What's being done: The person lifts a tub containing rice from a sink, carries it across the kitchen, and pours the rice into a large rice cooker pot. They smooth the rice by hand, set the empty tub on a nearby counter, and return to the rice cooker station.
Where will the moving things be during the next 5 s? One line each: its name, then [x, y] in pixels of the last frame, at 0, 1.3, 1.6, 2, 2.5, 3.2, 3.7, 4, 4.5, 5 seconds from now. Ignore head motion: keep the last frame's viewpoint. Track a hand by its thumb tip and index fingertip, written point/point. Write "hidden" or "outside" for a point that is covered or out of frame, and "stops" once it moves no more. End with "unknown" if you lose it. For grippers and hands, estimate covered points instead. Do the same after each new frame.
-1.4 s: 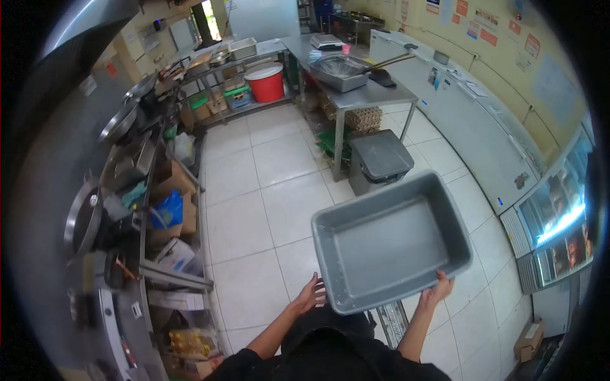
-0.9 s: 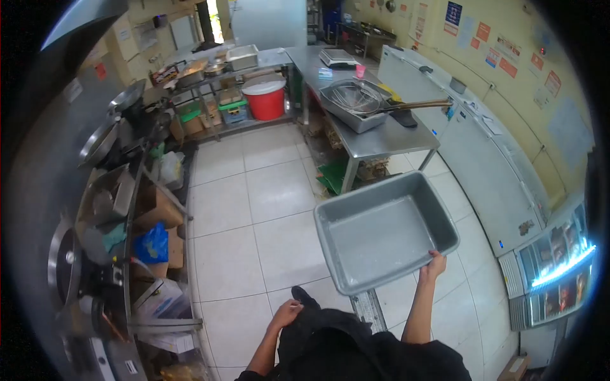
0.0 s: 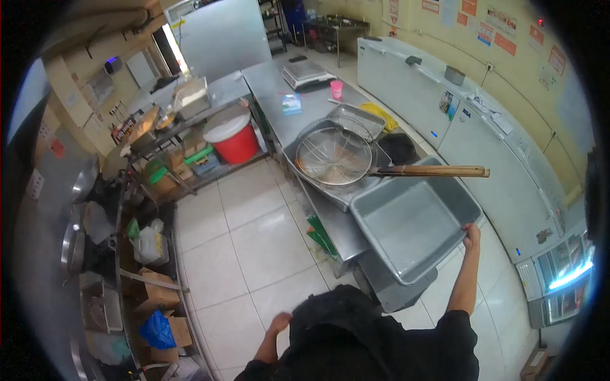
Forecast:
gray plastic tub: [416, 219] [367, 152] stops
left hand: [292, 318]/[292, 317] [258, 300]/[258, 302] [223, 316]/[225, 312] [215, 259]/[216, 273] [216, 223]/[215, 224] [220, 184]/[221, 184] [219, 195]/[221, 196] [220, 193]/[220, 195] [221, 192]/[222, 195] [223, 187]/[223, 191]
right hand: [467, 223]/[466, 222] [441, 235]/[441, 236] [356, 323]/[359, 316] [291, 237]/[291, 238] [245, 142]/[247, 142] [289, 96]/[292, 94] [285, 98]/[290, 96] [285, 97]/[289, 98] [288, 93]/[290, 92] [215, 127]/[213, 130]

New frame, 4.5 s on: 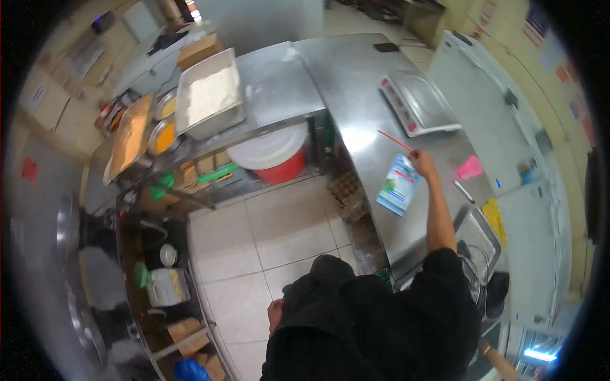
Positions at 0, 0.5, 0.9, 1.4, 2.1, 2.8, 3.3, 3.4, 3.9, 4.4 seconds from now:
left hand: [283, 301]/[282, 300] [290, 306]/[287, 303] [230, 367]/[227, 355] outside outside outside outside outside outside unknown
right hand: [411, 158]/[413, 155] [273, 213]/[267, 210] [189, 373]/[176, 372] outside outside outside outside unknown

